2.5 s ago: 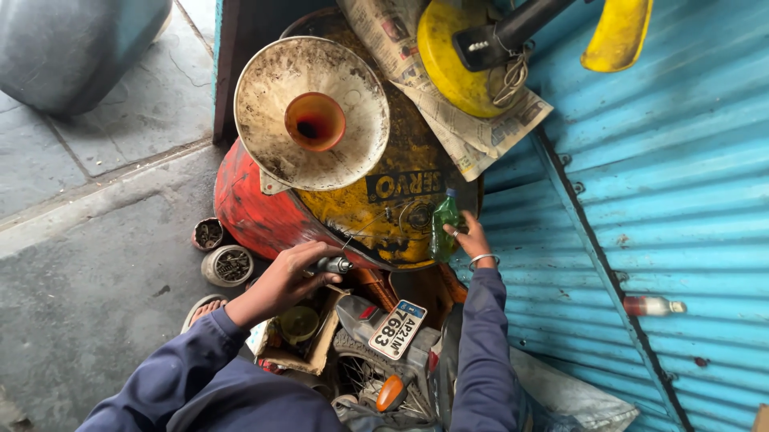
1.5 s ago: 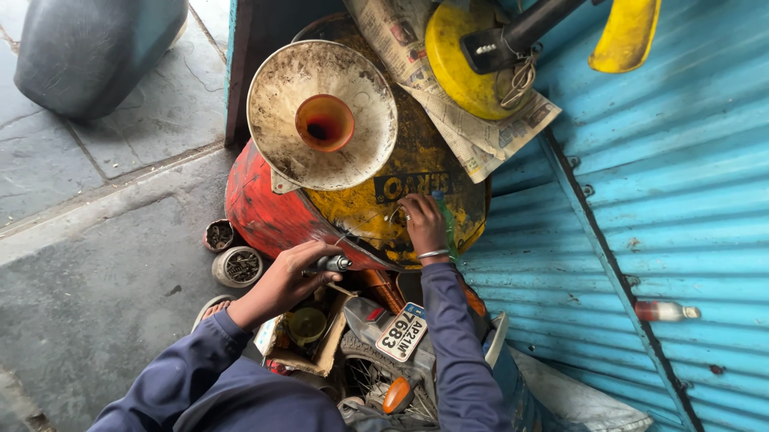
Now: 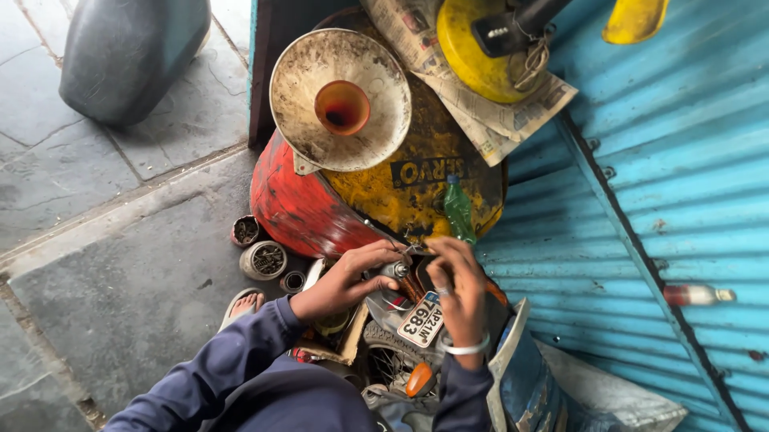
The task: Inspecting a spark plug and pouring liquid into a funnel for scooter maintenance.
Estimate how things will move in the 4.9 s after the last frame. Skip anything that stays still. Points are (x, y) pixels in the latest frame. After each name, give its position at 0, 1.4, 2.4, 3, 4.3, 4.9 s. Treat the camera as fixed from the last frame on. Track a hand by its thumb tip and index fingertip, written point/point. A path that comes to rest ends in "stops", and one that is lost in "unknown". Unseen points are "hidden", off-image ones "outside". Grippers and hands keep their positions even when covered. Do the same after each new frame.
metal spark plug: (395, 269) (395, 273) (386, 264) (405, 236) (408, 251) (406, 250)
long thin metal wire: (415, 248) (402, 282) (524, 231) (530, 197) (536, 243) (528, 240)
left hand: (396, 289)/(406, 261) (385, 292)/(407, 245) (378, 282)/(391, 248) (398, 248)/(404, 225) (389, 260)/(409, 236) (392, 261)/(409, 232)
right hand: (433, 264)/(432, 243) (428, 283)/(429, 284) (421, 270)/(422, 261) (445, 243)/(434, 230) (441, 261)/(435, 253) (436, 264)/(430, 259)

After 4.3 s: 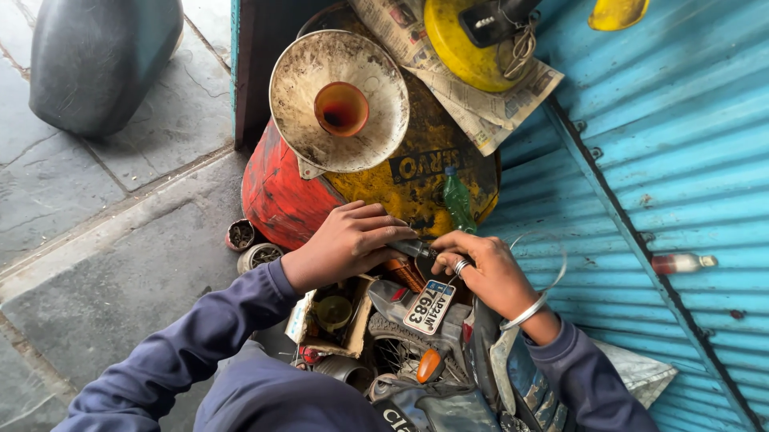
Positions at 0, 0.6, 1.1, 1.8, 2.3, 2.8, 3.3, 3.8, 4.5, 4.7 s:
metal spark plug: (412, 248) (410, 248) (405, 248) (402, 252) (404, 255) (405, 250) (389, 257) (375, 267) (393, 271) (396, 272)
long thin metal wire: (547, 240) (534, 241) (523, 242) (546, 250) (519, 258) (517, 255) (516, 253) (533, 264) (563, 284) (563, 281)
left hand: (394, 259)/(412, 234) (397, 259)/(412, 230) (404, 264)/(411, 241) (399, 268)/(409, 239) (381, 266)/(403, 238) (377, 261)/(402, 231) (388, 272)/(394, 249) (375, 279)/(383, 253) (388, 285)/(399, 257) (387, 284)/(402, 254)
right hand: (444, 255)/(437, 248) (438, 257)/(432, 252) (443, 264)/(432, 245) (448, 274)/(435, 249) (432, 274)/(420, 257) (425, 268)/(419, 258) (438, 279)/(420, 259) (472, 290)/(452, 270) (438, 292)/(433, 276) (433, 292)/(430, 274)

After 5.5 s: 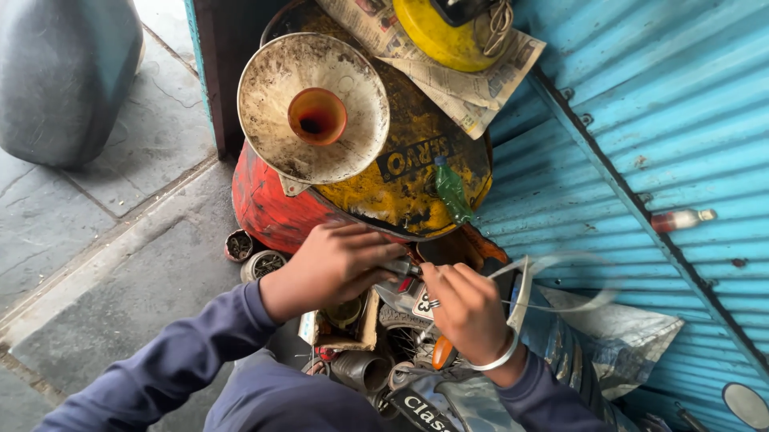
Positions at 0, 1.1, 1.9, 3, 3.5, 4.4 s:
metal spark plug: (400, 266) (394, 253) (389, 256) (383, 276) stops
long thin metal wire: (553, 259) (520, 244) (508, 260) hidden (538, 272) (508, 267)
left hand: (384, 276)/(401, 247) (380, 267)/(394, 241) (386, 266)/(391, 247) (382, 289)/(385, 258) stops
right hand: (432, 286)/(425, 265) (418, 270)/(415, 258) (425, 273)/(414, 252) (458, 284)/(447, 281) (426, 292)/(424, 277) (410, 289)/(406, 280)

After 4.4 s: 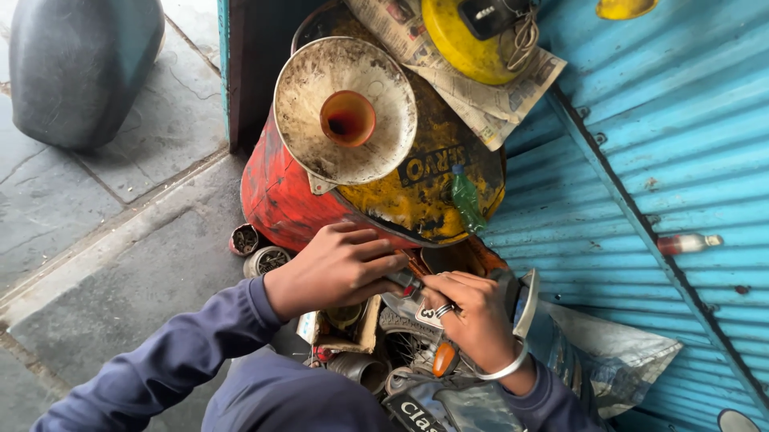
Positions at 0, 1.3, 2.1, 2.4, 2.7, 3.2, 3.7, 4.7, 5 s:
metal spark plug: (401, 278) (403, 268) (395, 259) (399, 265) (399, 266) (400, 277) (400, 280) (403, 282) (396, 289)
long thin metal wire: (525, 278) (520, 253) (527, 285) (530, 299) (549, 289) (546, 304) (519, 295) (563, 311) (561, 289)
left hand: (394, 292)/(402, 257) (392, 281)/(404, 248) (393, 276)/(398, 242) (397, 282)/(398, 245) (400, 286)/(403, 249) (401, 296)/(405, 268) (400, 297)/(401, 264) (395, 297)/(403, 263) (388, 303)/(400, 269)
right hand: (425, 293)/(422, 284) (443, 282)/(426, 261) (437, 271)/(435, 264) (430, 274)/(434, 263) (436, 274)/(438, 263) (455, 294)/(437, 270) (430, 286)/(432, 282) (437, 292)/(439, 284) (430, 306)/(421, 294)

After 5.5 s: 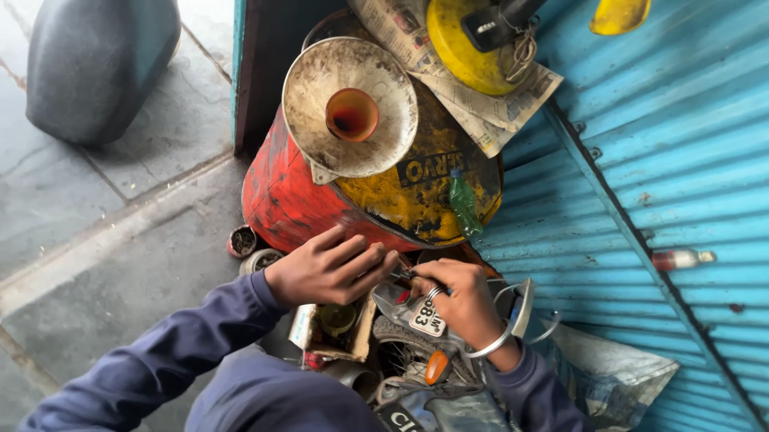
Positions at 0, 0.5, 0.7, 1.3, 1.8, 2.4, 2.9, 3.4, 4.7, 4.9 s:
metal spark plug: (398, 272) (390, 273) (388, 268) (394, 254) (377, 258) (388, 265) (390, 260) (391, 258) (314, 255) (324, 253)
long thin metal wire: (519, 288) (548, 244) (602, 224) (576, 253) (533, 200) (584, 236) (505, 277) (491, 268) (383, 189) (385, 183)
left hand: (365, 273)/(391, 249) (369, 276)/(386, 246) (382, 282)/(391, 249) (367, 261)/(380, 231) (375, 273)/(378, 238) (380, 281)/(382, 246) (360, 261)/(386, 240) (361, 260)/(386, 239) (324, 270)/(318, 247) (331, 265)/(327, 244)
right hand: (416, 283)/(410, 277) (412, 285)/(401, 278) (428, 276)/(412, 258) (418, 265)/(414, 256) (427, 264)/(424, 254) (426, 277)/(417, 256) (410, 280)/(403, 271) (408, 279)/(402, 281) (386, 214)/(374, 212) (426, 207)/(418, 207)

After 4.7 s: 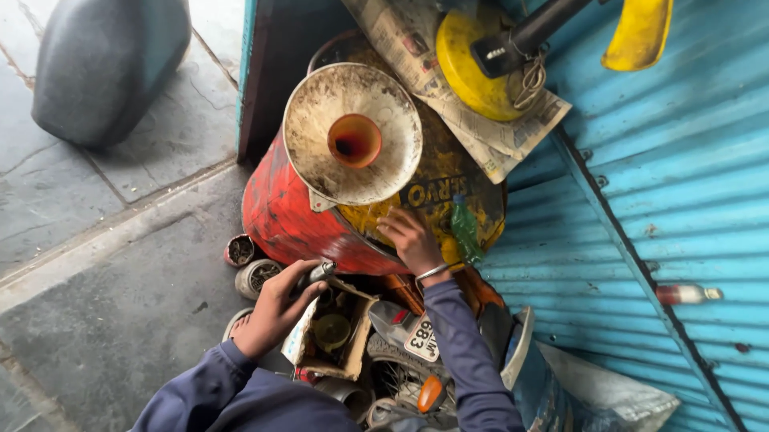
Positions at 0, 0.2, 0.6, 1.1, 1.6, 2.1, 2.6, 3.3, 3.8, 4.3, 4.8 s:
metal spark plug: (317, 274) (328, 272) (385, 257) (395, 224) (368, 166) (360, 150) (359, 149) (350, 148) (341, 148) (376, 202) (373, 164)
green plastic bottle with blue cap: (464, 228) (464, 228) (463, 229) (511, 238) (460, 194) (445, 142) (445, 137) (471, 165) (484, 185) (493, 205) (474, 169)
left hand: (326, 289)/(322, 265) (334, 285)/(331, 262) (386, 271)/(387, 243) (393, 239)/(394, 210) (358, 178)/(363, 151) (356, 160)/(352, 141) (354, 159)/(352, 139) (345, 137)/(335, 138) (334, 165)/(336, 132) (383, 219)/(379, 189) (367, 177)/(370, 153)
right hand: (392, 233)/(380, 230) (432, 228)/(424, 228) (450, 248)/(476, 220) (506, 245)/(513, 234) (452, 208)/(468, 194) (466, 160)/(446, 134) (462, 153)/(446, 131) (479, 176)/(486, 154) (480, 203)/(489, 178) (498, 212)/(497, 191) (482, 173)/(468, 154)

